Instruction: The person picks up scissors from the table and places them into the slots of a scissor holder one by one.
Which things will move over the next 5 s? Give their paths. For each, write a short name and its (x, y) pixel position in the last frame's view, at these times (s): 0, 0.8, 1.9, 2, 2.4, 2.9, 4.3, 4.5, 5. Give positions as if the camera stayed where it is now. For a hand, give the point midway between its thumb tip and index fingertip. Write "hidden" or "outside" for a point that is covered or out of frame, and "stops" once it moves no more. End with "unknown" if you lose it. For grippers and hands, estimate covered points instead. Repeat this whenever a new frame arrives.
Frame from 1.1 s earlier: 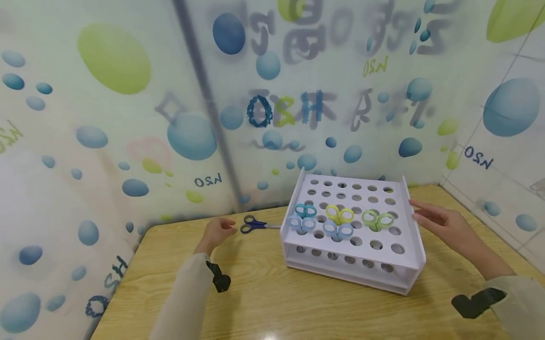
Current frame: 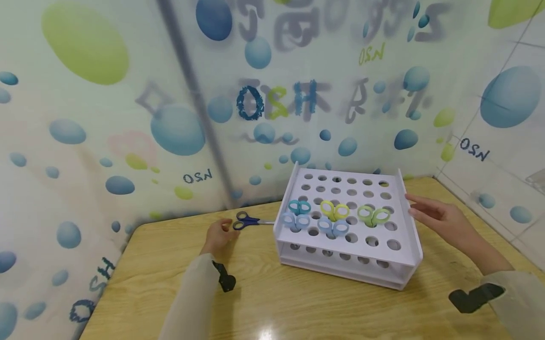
dark blue scissors: (251, 221) (251, 222) (250, 213) (250, 213) (252, 207) (254, 206) (264, 217) (273, 218) (310, 210)
left hand: (230, 227) (233, 227) (231, 215) (232, 213) (235, 207) (238, 201) (251, 204) (260, 204) (293, 197)

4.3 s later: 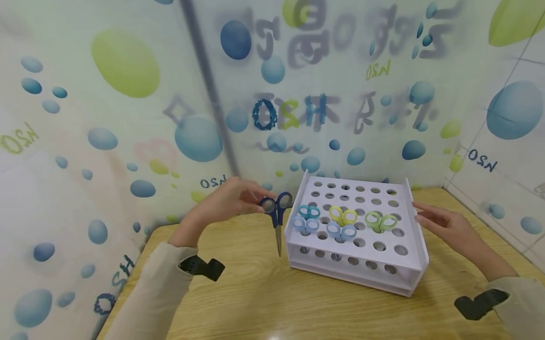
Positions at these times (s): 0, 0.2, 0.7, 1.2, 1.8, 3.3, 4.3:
dark blue scissors: (277, 216) (285, 217) (319, 211) (353, 203) (372, 207) (380, 233) (383, 235)
left hand: (265, 205) (273, 205) (304, 198) (335, 189) (356, 194) (369, 219) (371, 218)

